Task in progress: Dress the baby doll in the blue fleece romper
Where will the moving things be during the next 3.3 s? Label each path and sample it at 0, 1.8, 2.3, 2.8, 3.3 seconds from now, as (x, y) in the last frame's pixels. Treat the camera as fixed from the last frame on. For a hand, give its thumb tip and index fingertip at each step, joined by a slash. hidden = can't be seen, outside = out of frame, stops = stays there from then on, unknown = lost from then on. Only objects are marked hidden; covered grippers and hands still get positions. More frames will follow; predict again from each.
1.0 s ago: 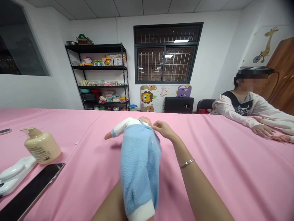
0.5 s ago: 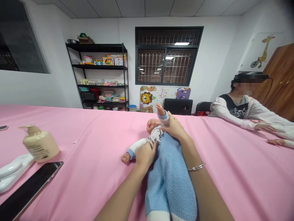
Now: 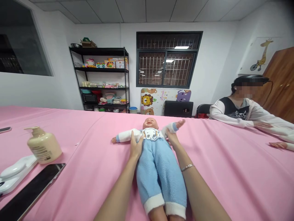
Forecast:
blue fleece romper: (158, 166) (158, 162) (154, 161) stops
left hand: (142, 135)/(133, 131) (147, 143)/(146, 146) (145, 151)/(147, 147) (142, 141)/(141, 141) (140, 140)/(140, 141)
right hand: (167, 128)/(167, 129) (166, 147)/(164, 152) (167, 152)/(165, 149) (172, 141)/(172, 146) (133, 201)/(138, 197)

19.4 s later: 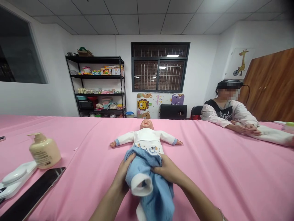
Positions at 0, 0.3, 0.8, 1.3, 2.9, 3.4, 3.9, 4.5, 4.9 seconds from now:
blue fleece romper: (149, 177) (145, 172) (149, 166) (151, 164) (146, 170) (151, 172) (146, 165) (146, 163) (148, 167)
left hand: (135, 152)/(139, 150) (135, 148)/(136, 149) (145, 140)/(144, 140) (140, 147)/(137, 146) (149, 186)/(158, 191) (147, 149)/(150, 147) (147, 141)/(152, 143) (146, 144)/(147, 144) (148, 143)/(151, 143)
right hand: (152, 169)/(145, 156) (147, 161)/(141, 149) (153, 158)/(149, 151) (160, 138)/(159, 146) unknown

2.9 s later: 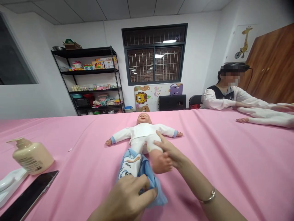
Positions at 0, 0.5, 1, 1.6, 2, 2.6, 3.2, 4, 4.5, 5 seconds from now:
baby doll: hidden (146, 138) (145, 139) (145, 140) (146, 140) (146, 140) (148, 142) (145, 147) stops
blue fleece romper: (139, 173) (148, 171) (143, 163) (142, 162) (145, 166) (150, 162) (155, 162) (148, 166) (148, 164) (148, 169)
left hand: (143, 191)/(154, 196) (141, 147)/(146, 144) (142, 138)/(148, 139) (142, 140)/(143, 141) (143, 140)/(147, 140) (145, 135)/(146, 135) (150, 142)/(146, 135) (137, 146)/(139, 144) (134, 142)/(136, 143) (127, 143)/(131, 145)

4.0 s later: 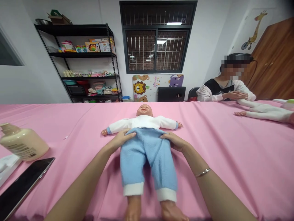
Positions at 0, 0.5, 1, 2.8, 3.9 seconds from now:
left hand: (136, 135)/(138, 133) (133, 132)/(135, 132) (126, 132)/(130, 134) (134, 140)/(137, 135) (130, 131)/(129, 126)
right hand: (159, 138)/(156, 139) (157, 134)/(155, 132) (166, 133)/(162, 133) (163, 126)/(158, 125) (123, 121)/(121, 115)

